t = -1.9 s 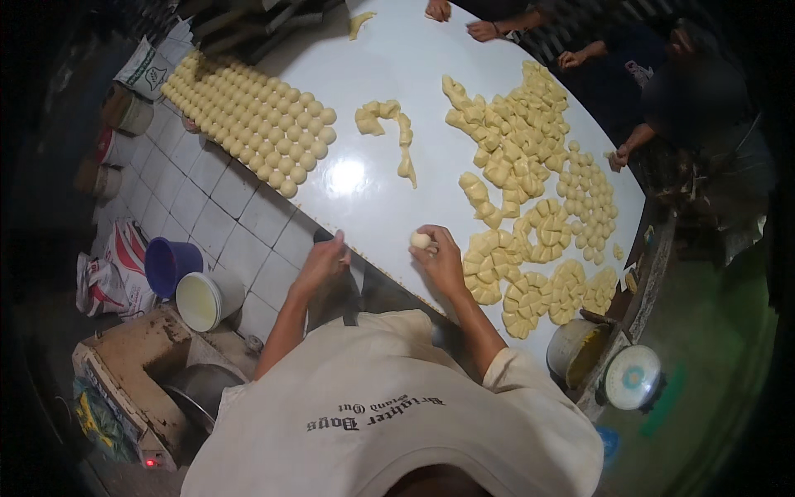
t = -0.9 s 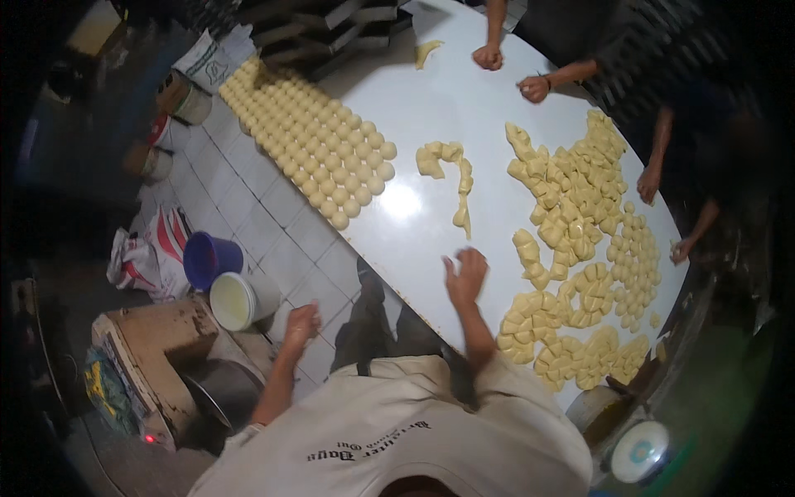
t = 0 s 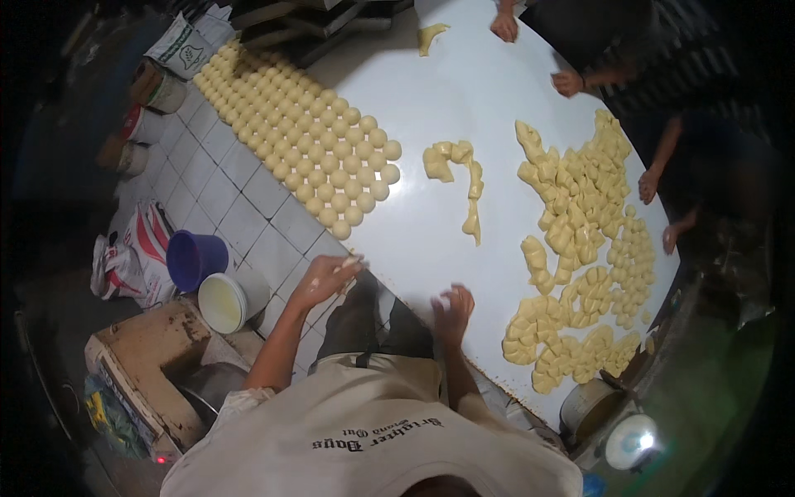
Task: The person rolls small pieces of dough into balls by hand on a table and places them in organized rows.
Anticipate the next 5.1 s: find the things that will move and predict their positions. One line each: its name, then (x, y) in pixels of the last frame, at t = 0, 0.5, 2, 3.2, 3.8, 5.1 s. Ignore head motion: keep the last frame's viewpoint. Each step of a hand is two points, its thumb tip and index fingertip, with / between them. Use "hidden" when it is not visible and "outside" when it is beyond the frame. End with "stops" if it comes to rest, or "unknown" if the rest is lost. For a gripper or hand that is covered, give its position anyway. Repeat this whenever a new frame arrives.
round dough ball: (445, 217) (415, 165) (403, 161) stops
round dough ball: hidden hidden hidden (482, 296) (419, 279) (354, 245)
yellow dough portion: (472, 222) (472, 222) (472, 222) (472, 222) (472, 222) (476, 267)
small dough scrap: (349, 262) (395, 176) (325, 335) (326, 359) (310, 350) (304, 353)
left hand: (356, 266)/(358, 270) (397, 200)/(398, 188) (327, 339)/(328, 336) (332, 357)/(329, 360) (314, 349)/(312, 354) (308, 352)/(312, 357)
right hand: (438, 300)/(447, 295) (412, 171)/(428, 160) (424, 269)/(434, 271) (472, 287)/(477, 289) (412, 286)/(423, 268) (479, 262)/(480, 258)

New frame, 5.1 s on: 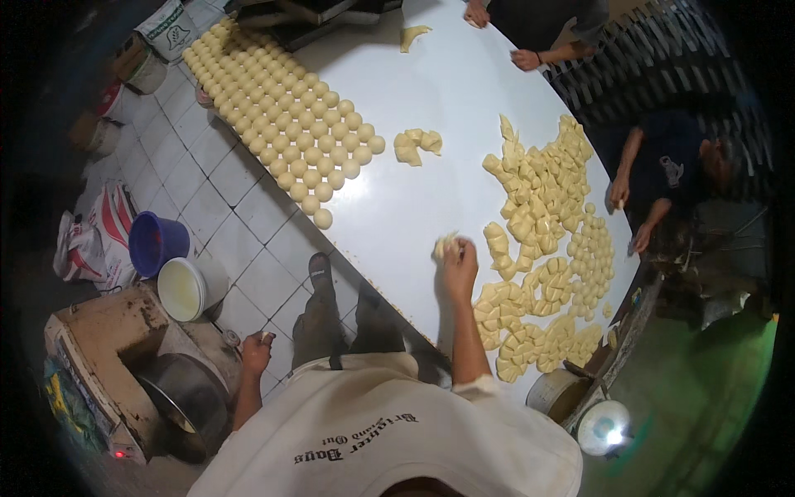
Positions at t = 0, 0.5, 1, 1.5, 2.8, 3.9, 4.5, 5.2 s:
yellow dough portion: (445, 247) hidden hidden hidden (432, 218) (413, 269) hidden hidden
small dough scrap: (265, 335) (280, 359) (289, 374) (288, 376) (296, 363) (384, 320) (280, 386) (288, 366)
left hand: (269, 334)/(273, 340) (283, 358)/(287, 361) (292, 371)/(295, 373) (292, 375)/(297, 376) (300, 352)/(302, 345) (379, 276)/(390, 299) (264, 363)/(275, 379) (284, 343)/(287, 336)
right hand: (447, 243)/(447, 241) (427, 283)/(437, 275) (421, 216)/(427, 218) (405, 263)/(412, 259) (422, 219)/(429, 218) (384, 284)/(406, 265) (400, 281)/(408, 278) (406, 258)/(414, 260)

